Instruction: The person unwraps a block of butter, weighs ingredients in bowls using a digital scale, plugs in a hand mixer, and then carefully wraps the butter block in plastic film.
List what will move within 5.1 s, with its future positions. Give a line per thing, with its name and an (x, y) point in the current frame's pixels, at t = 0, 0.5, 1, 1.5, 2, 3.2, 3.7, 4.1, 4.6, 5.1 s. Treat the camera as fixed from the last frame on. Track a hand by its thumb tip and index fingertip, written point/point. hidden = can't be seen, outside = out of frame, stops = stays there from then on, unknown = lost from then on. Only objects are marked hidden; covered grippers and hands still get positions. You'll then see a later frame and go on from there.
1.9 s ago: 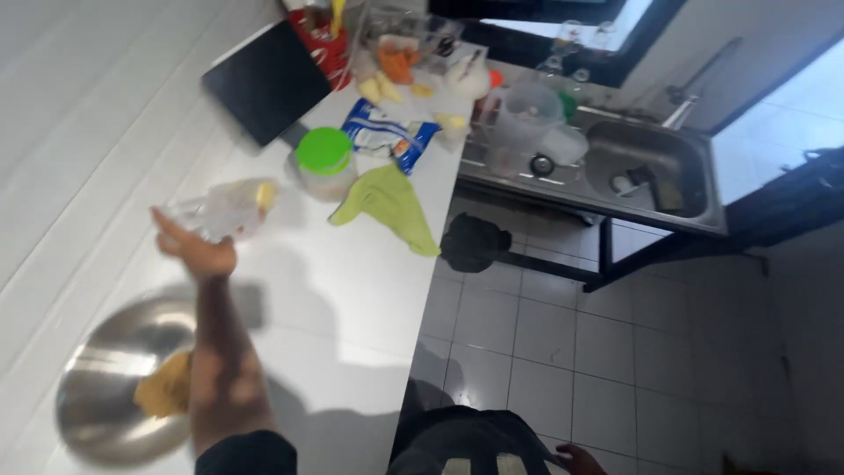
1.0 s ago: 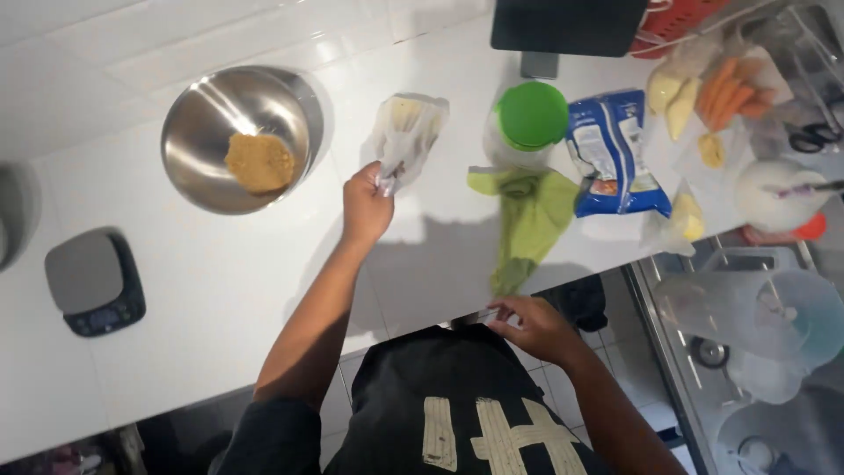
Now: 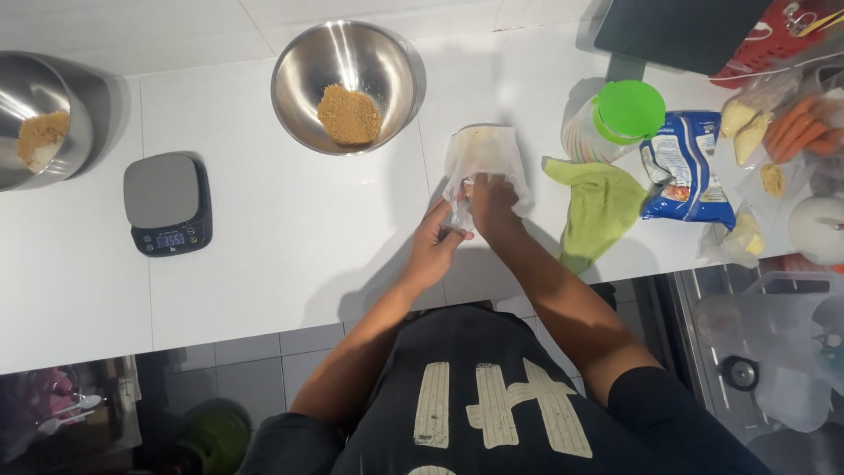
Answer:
translucent plastic bag: (483, 169) (483, 166) (475, 184) (475, 184) (475, 184) (487, 183) (492, 152) (496, 159) (568, 231) (510, 188)
small bag of eggs: (472, 189) (462, 201) (443, 256) (383, 251) (381, 220) (387, 214) stops
wrapped yellow butter block: (483, 140) (483, 140) (483, 140) (483, 140) (483, 140) (483, 140) (472, 156) (466, 165) (514, 216) (563, 258)
left hand: (463, 231)/(468, 193) (452, 226)/(448, 197) (385, 238)/(392, 232) (391, 283)/(371, 246) (390, 259)/(379, 231) (470, 245)/(437, 213) (469, 191)/(477, 194) (451, 220)/(453, 202) (488, 208)/(489, 214) (444, 127)/(444, 132)
right hand: (476, 208)/(481, 189) (482, 188)/(483, 201) (467, 243)/(462, 258) (380, 233)/(383, 246) (364, 216)/(374, 223) (495, 210)/(499, 213) (455, 177)/(457, 174) (450, 166)/(451, 155) (503, 219)/(499, 182) (552, 279)/(550, 242)

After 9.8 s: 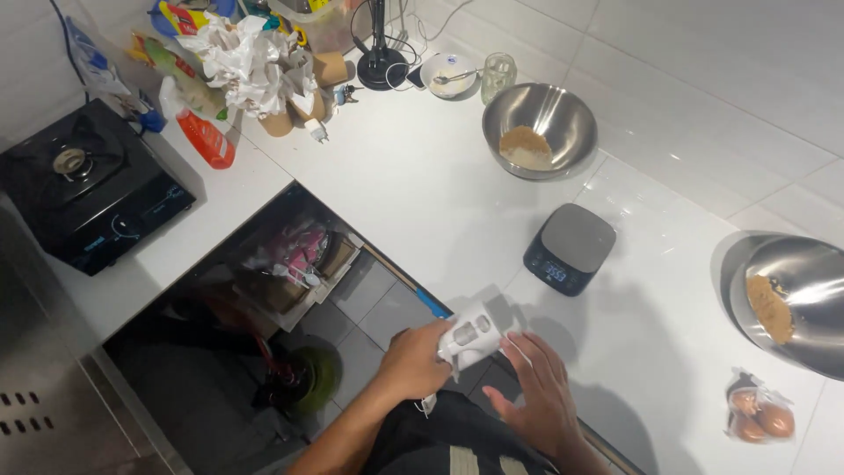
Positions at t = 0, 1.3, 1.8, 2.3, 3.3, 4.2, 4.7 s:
white hand mixer: (472, 334) (476, 282) (544, 285) (464, 244) stops
left hand: (445, 364)/(457, 346) (223, 91)/(229, 63) unknown
right hand: (484, 386)/(499, 345) (489, 289)/(513, 292) (550, 292)/(577, 310) (484, 249)/(490, 239) (464, 31)/(453, 11) unknown

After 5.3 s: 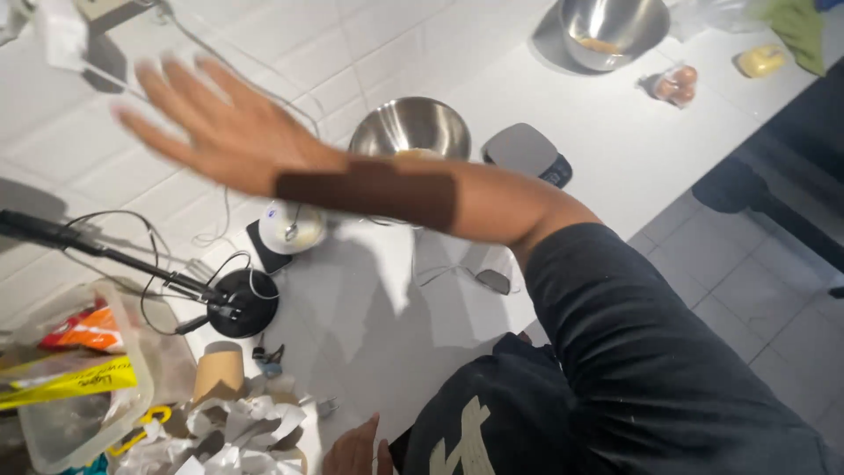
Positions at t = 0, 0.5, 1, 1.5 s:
left hand: (383, 437)/(377, 415) (449, 348)/(452, 335) (712, 239)/(714, 233) outside
right hand: (196, 118)/(131, 101) (636, 229)/(640, 223) outside outside

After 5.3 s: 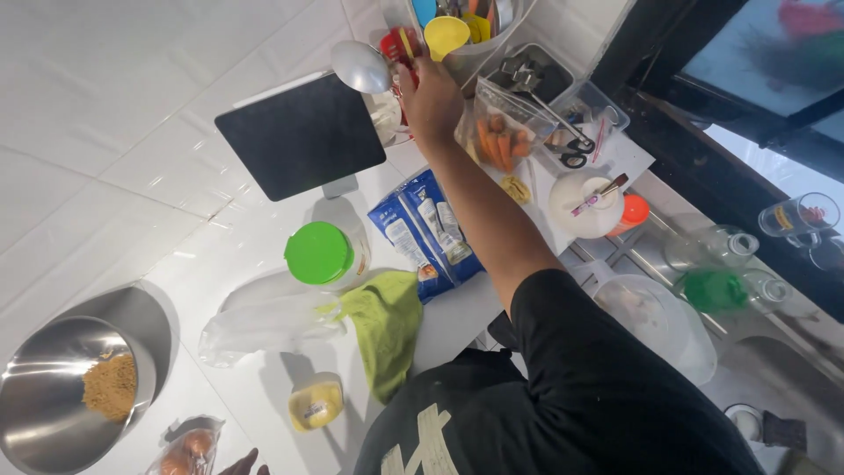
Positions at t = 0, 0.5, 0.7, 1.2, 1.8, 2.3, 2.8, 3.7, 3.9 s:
wrapped yellow butter block: (315, 404) (315, 404) (315, 404) (315, 404) (359, 362) outside outside outside outside
long knife with black handle: (407, 55) (490, 100) (415, 267) (353, 342) (315, 437) (302, 444) (281, 400) (299, 415) (299, 415)
right hand: (399, 67)/(412, 62) (507, 92)/(506, 102) (419, 241)/(431, 240) (358, 445)/(348, 428) outside outside/(359, 450) (344, 432)/(338, 409) outside outside

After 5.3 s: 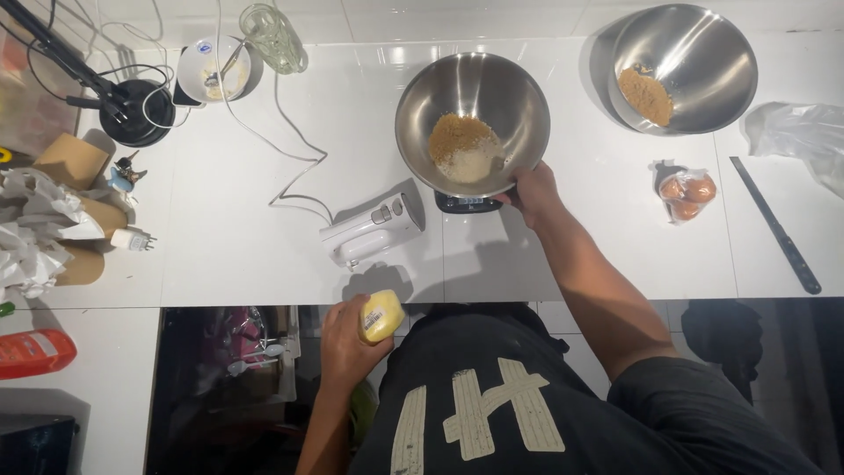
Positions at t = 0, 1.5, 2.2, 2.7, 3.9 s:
wrapped yellow butter block: (381, 315) (491, 263) (511, 229) (487, 225) (442, 208)
left hand: (388, 336)/(367, 298) (481, 259)/(483, 238) (487, 237)/(496, 214) (466, 228)/(474, 199) (398, 208)/(429, 173)
right hand: (517, 183)/(507, 165) (534, 242)/(523, 227) (528, 256)/(531, 257) (490, 264)/(505, 237) (552, 263)/(537, 254)

